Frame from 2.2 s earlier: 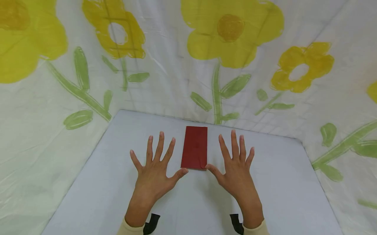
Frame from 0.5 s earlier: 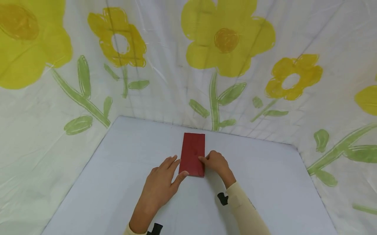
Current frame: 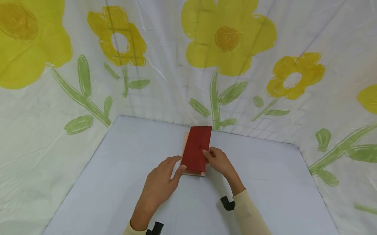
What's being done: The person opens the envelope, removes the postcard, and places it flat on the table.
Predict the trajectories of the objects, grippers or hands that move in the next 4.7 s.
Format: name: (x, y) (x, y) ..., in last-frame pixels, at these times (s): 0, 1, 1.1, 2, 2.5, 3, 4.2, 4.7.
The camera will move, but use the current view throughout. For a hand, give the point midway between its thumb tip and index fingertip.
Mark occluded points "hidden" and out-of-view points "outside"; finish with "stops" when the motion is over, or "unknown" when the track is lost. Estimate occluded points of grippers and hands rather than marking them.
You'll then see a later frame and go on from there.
red envelope: (197, 149) (199, 159) (200, 160) (205, 162) stops
left hand: (181, 162) (182, 155) (185, 158) (195, 166) (196, 167) (196, 166) (190, 164) (192, 167)
right hand: (203, 156) (210, 172) (211, 174) (211, 165) (213, 166) (214, 166) (230, 170) (221, 168)

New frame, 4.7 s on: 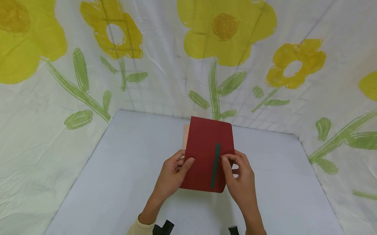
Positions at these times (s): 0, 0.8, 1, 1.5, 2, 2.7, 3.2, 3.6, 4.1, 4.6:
red envelope: (205, 154) (204, 155) (199, 154) (191, 152) (188, 153) (186, 153) (187, 153) stops
green postcard with white characters: (216, 165) (216, 168) (219, 164) (243, 157) (239, 163) (233, 165) stops
left hand: (192, 159) (190, 160) (186, 159) (177, 158) (173, 157) (172, 158) (172, 158) (172, 159) (172, 160) (175, 161)
right hand: (221, 159) (221, 161) (231, 157) (255, 152) (248, 157) (243, 160) (241, 161) (234, 156) (206, 157) (198, 162)

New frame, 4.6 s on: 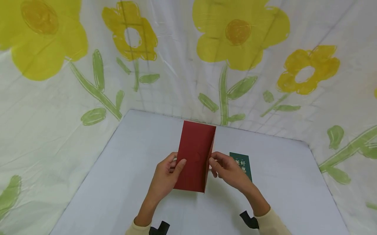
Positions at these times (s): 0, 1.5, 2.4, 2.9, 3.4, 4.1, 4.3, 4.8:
red envelope: (195, 156) (201, 157) (189, 165) (155, 168) (151, 168) stops
left hand: (184, 161) (192, 159) (184, 164) (151, 166) (144, 166) (147, 163) stops
right hand: (206, 163) (203, 165) (190, 169) (200, 173) (204, 175) (204, 176) (204, 175) (213, 159)

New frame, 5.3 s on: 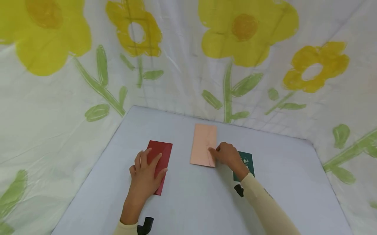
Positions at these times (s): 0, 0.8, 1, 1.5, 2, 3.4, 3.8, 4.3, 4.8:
pink envelope: (204, 145) (210, 147) (210, 145) (211, 164) (228, 166) (224, 170) (227, 171) (235, 174) (234, 173)
left hand: (160, 162) (171, 166) (178, 164) (193, 161) (200, 166) (201, 167) (199, 166) stops
right hand: (211, 152) (219, 151) (221, 152) (220, 169) (222, 175) (221, 168) (229, 168) (239, 168) (237, 171)

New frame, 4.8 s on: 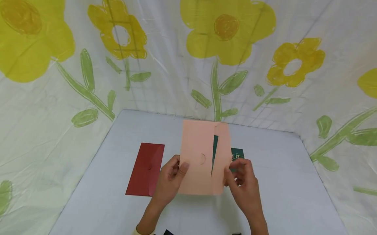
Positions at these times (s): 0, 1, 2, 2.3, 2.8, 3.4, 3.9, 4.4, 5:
pink envelope: (201, 157) (205, 160) (196, 157) (194, 155) stops
green postcard with white characters: (215, 151) (221, 157) (229, 157) (241, 156) (260, 157) (263, 163) (261, 164) stops
left hand: (187, 164) (192, 168) (182, 163) (179, 161) stops
right hand: (227, 166) (214, 171) (237, 166) (251, 165) (271, 163) (274, 166) (272, 167) (270, 168) (269, 169)

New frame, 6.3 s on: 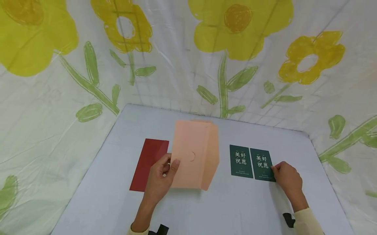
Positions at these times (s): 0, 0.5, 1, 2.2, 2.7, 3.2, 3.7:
pink envelope: (193, 155) (195, 155) (203, 160) (209, 163) (209, 163) (203, 166) (198, 167)
left hand: (178, 160) (180, 161) (188, 165) (196, 164) (197, 166) (198, 171) (191, 170)
right hand: (274, 170) (259, 161) (224, 164) (215, 172) (215, 172) (210, 175) (204, 175)

